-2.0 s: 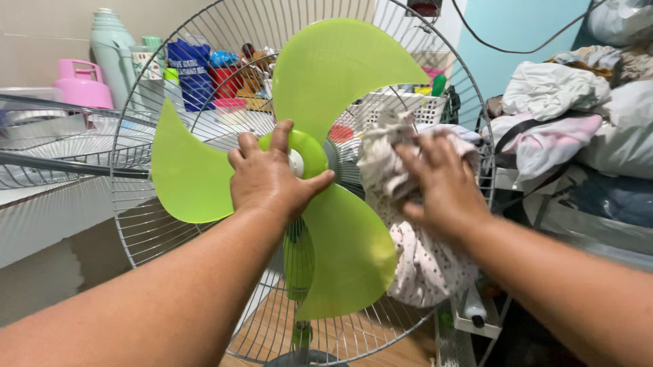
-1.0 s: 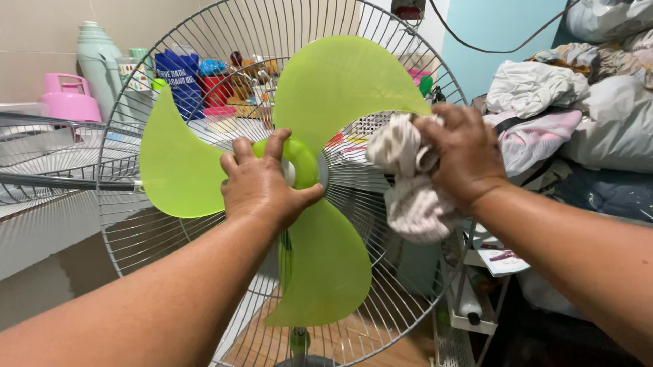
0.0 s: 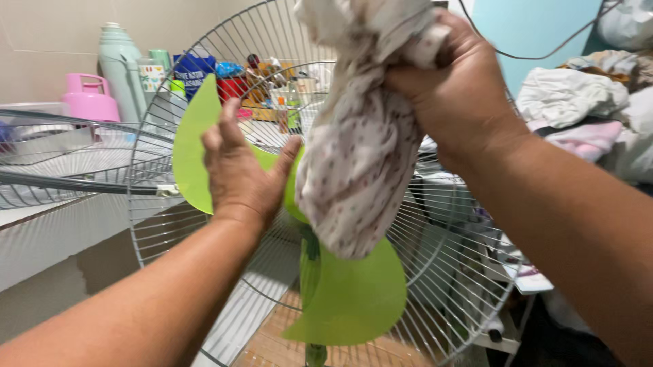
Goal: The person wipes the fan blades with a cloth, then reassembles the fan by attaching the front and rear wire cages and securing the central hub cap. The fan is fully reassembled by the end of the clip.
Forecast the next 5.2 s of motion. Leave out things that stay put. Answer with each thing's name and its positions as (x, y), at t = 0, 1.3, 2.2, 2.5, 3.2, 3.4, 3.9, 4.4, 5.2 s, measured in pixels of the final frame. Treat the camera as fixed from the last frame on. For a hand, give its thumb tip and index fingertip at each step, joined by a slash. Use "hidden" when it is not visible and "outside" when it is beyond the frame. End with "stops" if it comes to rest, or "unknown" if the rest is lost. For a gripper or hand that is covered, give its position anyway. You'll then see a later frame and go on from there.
pale pink dotted cloth: (362, 127) (349, 96) (220, 44) (189, 149) (213, 187) (265, 69) (262, 105) (264, 106) (222, 128)
stand fan with green blades: (304, 183) (330, 184) (304, 179) (286, 173) (304, 174) (306, 185) (309, 176) (319, 176) (310, 173)
left hand: (299, 143)/(232, 97) (217, 80)/(228, 84) (140, 56)/(220, 88) (113, 44)/(220, 86) (158, 62)/(222, 90) (187, 81)/(229, 100) (194, 86)/(226, 94) (199, 89)/(230, 96) (184, 83)/(221, 101)
right hand: (376, 68)/(383, 31) (364, 96)/(369, 48) (218, 48)/(197, 8) (192, 175)/(167, 122) (219, 151)/(218, 137) (261, 75)/(286, 48) (251, 109)/(283, 88) (260, 97)/(269, 88) (225, 125)/(227, 112)

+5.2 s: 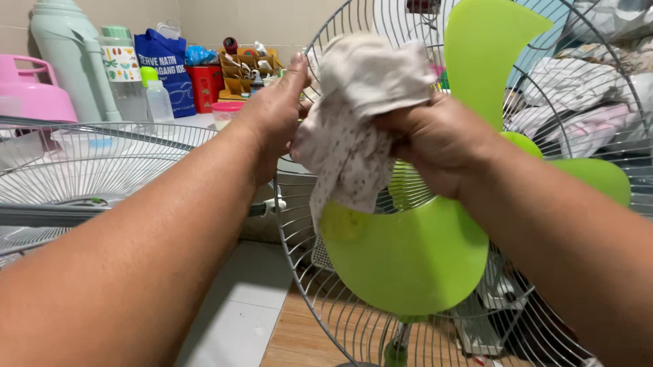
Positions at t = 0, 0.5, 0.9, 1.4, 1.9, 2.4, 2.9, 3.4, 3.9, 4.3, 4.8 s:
pale pink dotted cloth: (357, 117) (525, 10) (587, 27) outside (643, 85) (593, 287) (603, 256) (582, 285) (580, 250) (583, 278) outside
stand fan with green blades: (500, 168) (503, 187) (515, 185) (523, 185) (499, 187) (504, 182) (501, 177) (499, 186) (487, 175) (482, 180) (484, 181)
left hand: (297, 56)/(320, 83) (306, 112)/(267, 96) (446, 158)/(388, 131) (528, 208)/(528, 125) (497, 244)/(534, 162) (509, 242)/(552, 165) (498, 240)/(538, 155) (499, 243)/(539, 160) (504, 229)/(527, 149) (497, 233)/(528, 153) (517, 208)/(526, 143)
right hand: (370, 112)/(361, 95) outside (650, 0)/outside outside outside (597, 258)/(567, 229) (569, 215)/(568, 167) (579, 265)/(566, 229) (593, 215)/(585, 165) (596, 257)/(593, 206) outside

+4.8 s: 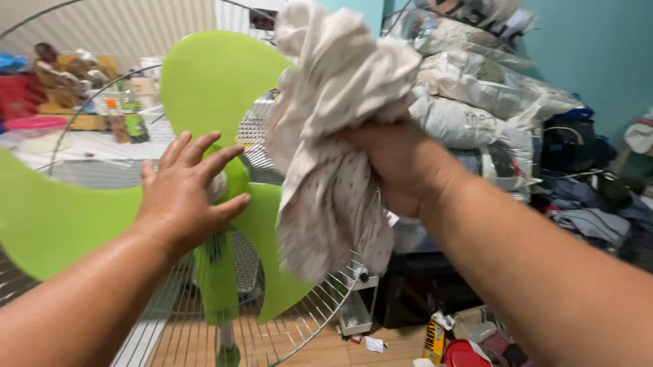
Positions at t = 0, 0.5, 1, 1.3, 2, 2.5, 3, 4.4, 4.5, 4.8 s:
pale pink dotted cloth: (332, 143) (219, 277) (110, 313) outside hidden hidden hidden hidden hidden hidden
stand fan with green blades: (212, 183) (190, 186) stops
left hand: (241, 204)/(238, 148) (200, 201)/(181, 174) outside/(1, 236) outside unknown
right hand: (328, 144)/(320, 122) (215, 244)/(190, 198) (80, 244)/(90, 185) outside unknown

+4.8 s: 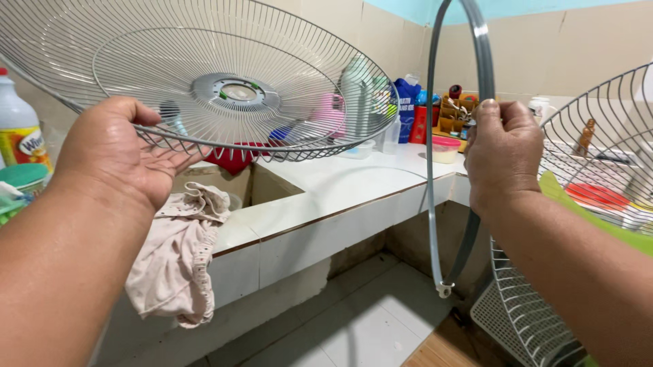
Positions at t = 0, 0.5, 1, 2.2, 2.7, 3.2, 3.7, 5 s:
wire front grille with green center: (237, 93) (216, 94) (146, 63) (301, 115) (370, 115) (469, 54) outside outside
gray fan rim ring: (457, 138) (412, 180) (423, 194) (317, 221) stops
left hand: (151, 111)/(164, 111) (119, 116)/(135, 121) (25, 79)/(43, 82) (200, 135)/(217, 135) (243, 155)/(268, 156) (307, 133)/(307, 119) (528, 165)/(502, 142) outside
right hand: (483, 102)/(475, 112) (396, 159)/(398, 168) (377, 192)/(384, 195) (331, 283)/(337, 230) (546, 143)/(482, 152) outside unknown

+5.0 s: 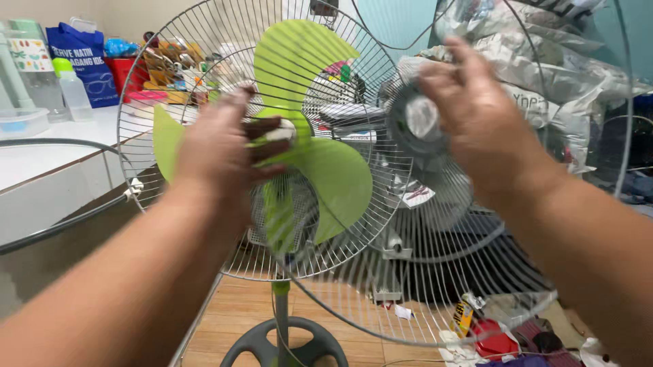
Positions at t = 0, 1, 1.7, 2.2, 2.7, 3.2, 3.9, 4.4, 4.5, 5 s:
wire front grille with green center: (423, 117) (563, 244) (577, 231) (559, 253) (569, 100) (538, 72) (590, 119) (544, 107) (491, 90) (125, 28)
left hand: (239, 102)/(255, 98) (490, 181)/(477, 206) (545, 242)/(518, 258) (452, 263)/(429, 283) (449, 220)/(437, 256) (348, 196)/(383, 235) (363, 174)/(371, 205) (287, 135)/(306, 160) (240, 136)/(265, 164) outside
right hand: (444, 79)/(458, 51) outside/(645, 81) outside/(627, 54) outside outside outside outside outside outside/(635, 241) (403, 86)/(389, 128)

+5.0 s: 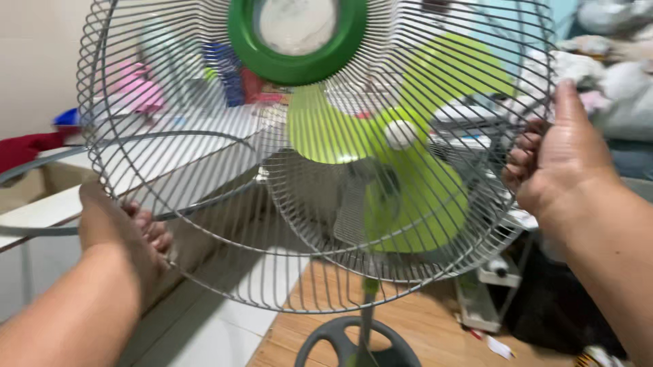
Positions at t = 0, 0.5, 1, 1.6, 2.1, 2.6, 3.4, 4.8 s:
wire front grille with green center: (298, 36) (29, 2) (76, 75) (95, 116) (98, 118) (114, 129) (61, 119) (82, 119)
left hand: (89, 180)/(121, 211) outside outside outside outside outside (99, 222)/(56, 170) (122, 237)/(92, 165)
right hand: (569, 81)/(541, 132) (292, 40)/(286, 60) (261, 102)/(245, 116) (248, 135)/(233, 157) (250, 141)/(238, 157) (245, 147)/(237, 165) (213, 151)/(229, 175) (242, 186)/(228, 195)

